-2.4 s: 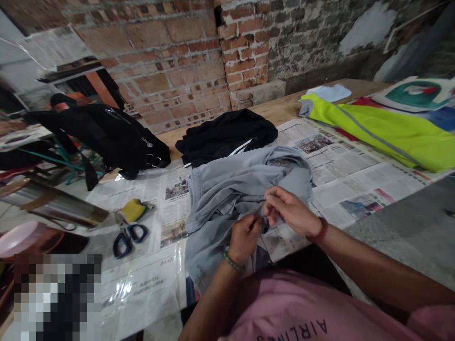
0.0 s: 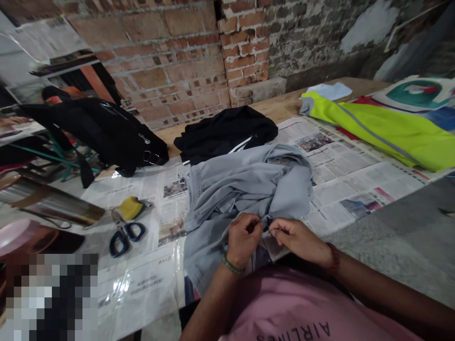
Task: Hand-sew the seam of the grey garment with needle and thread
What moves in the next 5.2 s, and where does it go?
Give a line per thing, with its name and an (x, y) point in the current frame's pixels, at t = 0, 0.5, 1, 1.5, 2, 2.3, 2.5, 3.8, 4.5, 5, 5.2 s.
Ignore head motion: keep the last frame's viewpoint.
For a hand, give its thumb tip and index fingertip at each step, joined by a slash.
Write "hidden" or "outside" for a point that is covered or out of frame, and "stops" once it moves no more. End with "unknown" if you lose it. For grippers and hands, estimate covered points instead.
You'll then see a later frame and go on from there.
sewing needle with thread: (269, 227) (268, 227) (269, 222) (265, 221) (267, 221) (267, 222) (273, 215) (264, 214) (264, 216) (264, 213) (264, 212)
right hand: (274, 232)/(272, 239) (273, 231)/(273, 239) (273, 227)/(271, 234) (269, 225)/(269, 234) (271, 223)/(270, 223) (271, 225)/(270, 226) (279, 216)/(276, 212) (265, 218)/(265, 220) (267, 222)/(265, 222) (265, 213)/(266, 213) (264, 214)/(264, 215)

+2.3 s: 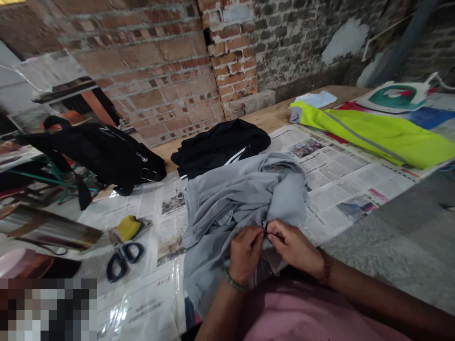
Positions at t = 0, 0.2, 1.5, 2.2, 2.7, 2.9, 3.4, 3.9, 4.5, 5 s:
sewing needle with thread: (266, 233) (272, 225) (262, 226) (262, 228) (262, 224) (262, 223) (262, 216) (263, 197) (244, 163) (247, 129)
right hand: (271, 236)/(270, 238) (277, 226)/(274, 223) (264, 230)/(264, 231) (266, 233)/(264, 233) (263, 224)/(264, 224) (262, 225)/(263, 226) (262, 215)/(266, 219) (263, 208)/(265, 211) (243, 165)/(246, 165) (247, 134)/(248, 133)

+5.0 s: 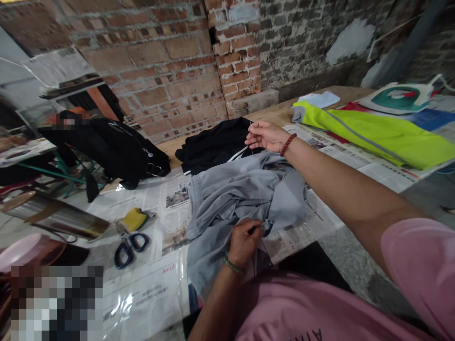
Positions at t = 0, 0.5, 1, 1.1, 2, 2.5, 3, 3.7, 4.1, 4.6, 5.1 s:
sewing needle with thread: (250, 126) (248, 127) (257, 184) (258, 183) (273, 218) (275, 217) stops
left hand: (262, 228)/(266, 228) (262, 228)/(267, 228) (258, 224)/(264, 228) (258, 224)/(264, 228) (258, 222)/(260, 230) (258, 225)/(264, 220) (266, 229)/(271, 223) (274, 224)/(278, 225) (273, 244)/(281, 247) (271, 265)/(272, 273) (273, 226)/(280, 218)
right hand: (249, 130)/(251, 130) (248, 131)/(249, 131) (257, 185)/(258, 187) (258, 186)/(258, 187) (274, 219)/(275, 225) stops

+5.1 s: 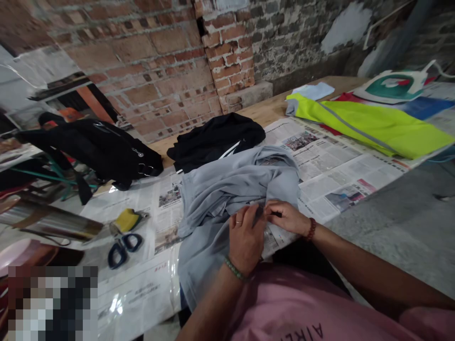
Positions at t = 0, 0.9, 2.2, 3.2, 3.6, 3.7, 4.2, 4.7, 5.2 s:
sewing needle with thread: (264, 212) (264, 214) (267, 99) (258, 195) stops
left hand: (261, 223)/(268, 215) (282, 284)/(284, 288) (241, 237)/(246, 231) (229, 220)/(233, 211) (264, 232)/(264, 235) (268, 227)/(262, 230) (254, 231)/(261, 235) (305, 291)/(308, 298) (245, 225)/(245, 217)
right hand: (265, 217)/(267, 221) (265, 216)/(266, 221) (270, 105)/(268, 103) (259, 196)/(258, 195) stops

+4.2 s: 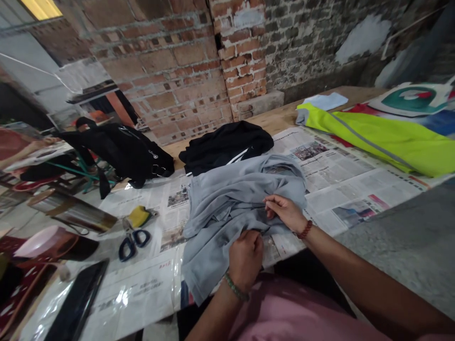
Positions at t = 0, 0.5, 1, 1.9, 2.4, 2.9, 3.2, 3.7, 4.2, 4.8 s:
sewing needle with thread: (264, 201) (265, 201) (263, 202) (256, 232) (249, 230) (244, 234) (251, 215) (236, 227) (237, 225) (233, 224)
left hand: (257, 237)/(263, 242) (304, 305)/(307, 313) (248, 231)/(249, 223) (247, 245)/(254, 246) (247, 244)/(254, 245) (245, 241)/(249, 241) (240, 228)/(241, 235) (233, 223)/(233, 228) stops
right hand: (266, 203)/(264, 202) (267, 203)/(264, 202) (266, 204)/(262, 202) (264, 231)/(258, 235) (261, 234)/(247, 234) (249, 234)/(235, 226) (256, 218)/(246, 212) (240, 229)/(235, 227) (240, 225)/(238, 225) (237, 224)/(233, 226)

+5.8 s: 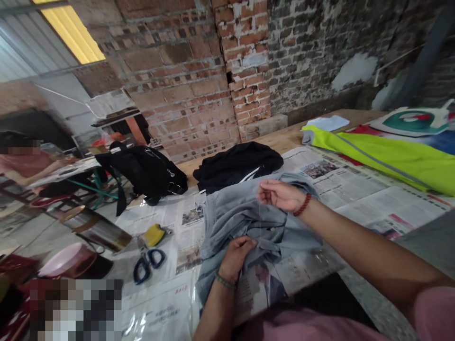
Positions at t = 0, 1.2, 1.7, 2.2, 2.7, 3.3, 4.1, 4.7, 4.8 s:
sewing needle with thread: (259, 186) (267, 255) (266, 253) (265, 245) (264, 243) (262, 231) (257, 225) (259, 191) (262, 185)
left hand: (258, 242)/(256, 248) (261, 246)/(257, 248) (262, 249)/(259, 249) (262, 250)/(263, 248) (261, 248)/(269, 247) (258, 247)/(266, 242) (260, 245)/(264, 248) stops
right hand: (260, 185)/(262, 185) (268, 256)/(271, 263) (268, 256)/(270, 263) (266, 247)/(265, 252) (266, 246)/(267, 244) (266, 231)/(262, 230) (256, 221)/(259, 226) (260, 189)/(261, 192) (262, 183)/(262, 186)

